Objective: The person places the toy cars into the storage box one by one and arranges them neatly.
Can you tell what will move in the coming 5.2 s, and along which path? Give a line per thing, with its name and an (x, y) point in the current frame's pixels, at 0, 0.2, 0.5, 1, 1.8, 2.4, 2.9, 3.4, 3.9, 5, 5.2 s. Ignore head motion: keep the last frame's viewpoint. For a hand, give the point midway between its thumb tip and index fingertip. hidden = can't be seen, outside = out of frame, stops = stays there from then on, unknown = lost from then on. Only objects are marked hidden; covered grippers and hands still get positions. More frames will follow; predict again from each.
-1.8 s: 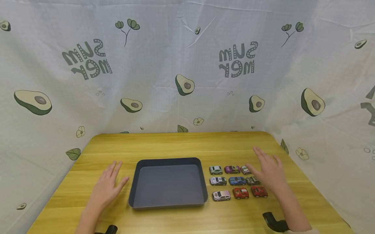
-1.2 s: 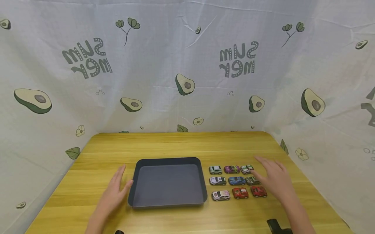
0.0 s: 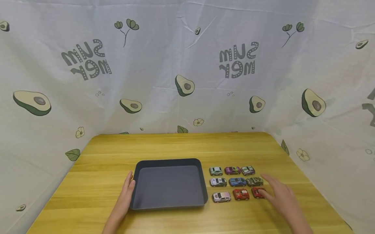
red toy car with dark windows: (258, 192) (258, 192) (258, 192) (258, 192) (258, 192) (260, 192) (261, 193) (259, 190) (246, 181) (187, 182) (179, 185)
right hand: (268, 184) (268, 186) (268, 189) (267, 190) (264, 194) (267, 195) (266, 196) (264, 192) (250, 183) (192, 185) (183, 187)

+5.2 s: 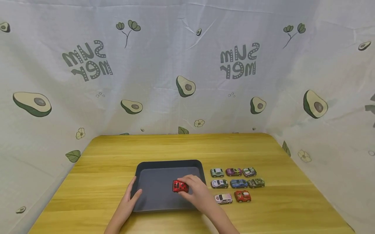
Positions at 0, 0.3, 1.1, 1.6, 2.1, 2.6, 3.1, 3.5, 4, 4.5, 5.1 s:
red toy car with dark windows: (180, 187) (169, 190) (157, 200) (157, 201) stops
right hand: (184, 189) (173, 193) (159, 204) (159, 205) (159, 206) (167, 196) (185, 185) (206, 180) (236, 178) (258, 179) (261, 184)

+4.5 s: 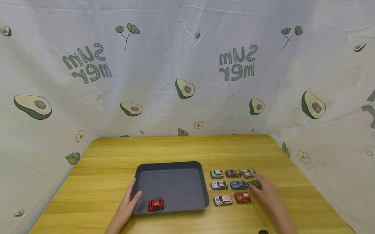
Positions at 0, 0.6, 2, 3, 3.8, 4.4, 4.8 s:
green camouflage toy car: (255, 185) (255, 184) (256, 183) (242, 178) (223, 177) (207, 177) (196, 180)
right hand: (258, 180) (261, 185) (261, 185) (248, 181) (229, 178) (212, 179) (202, 182)

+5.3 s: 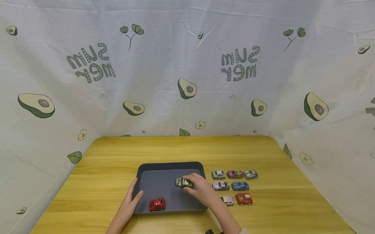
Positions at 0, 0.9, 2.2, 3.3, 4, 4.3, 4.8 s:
green camouflage toy car: (184, 183) (160, 192) (157, 191) stops
right hand: (189, 185) (166, 193) (167, 190) (194, 185) (220, 184) (232, 182) (251, 179)

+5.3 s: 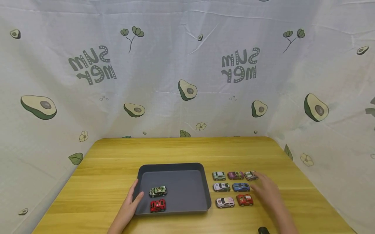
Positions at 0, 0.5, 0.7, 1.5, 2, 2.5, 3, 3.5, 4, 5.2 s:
white, green and blue striped toy car: (251, 175) (251, 175) (251, 175) (252, 177) (255, 177) (250, 172) (237, 169) (223, 172) (209, 175) (174, 180)
right hand: (260, 179) (261, 180) (261, 179) (260, 180) (262, 180) (257, 175) (243, 171) (229, 174) (214, 177) (178, 182)

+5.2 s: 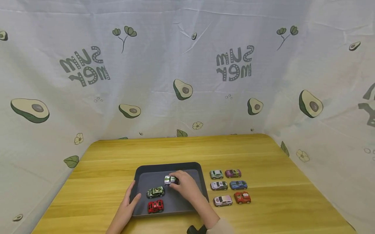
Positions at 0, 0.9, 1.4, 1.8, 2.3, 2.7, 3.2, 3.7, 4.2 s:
white, green and blue striped toy car: (171, 180) (155, 176) (154, 179) stops
right hand: (175, 182) (160, 178) (159, 181) (158, 182) (158, 181) (163, 180) (170, 179) (183, 180) (208, 180)

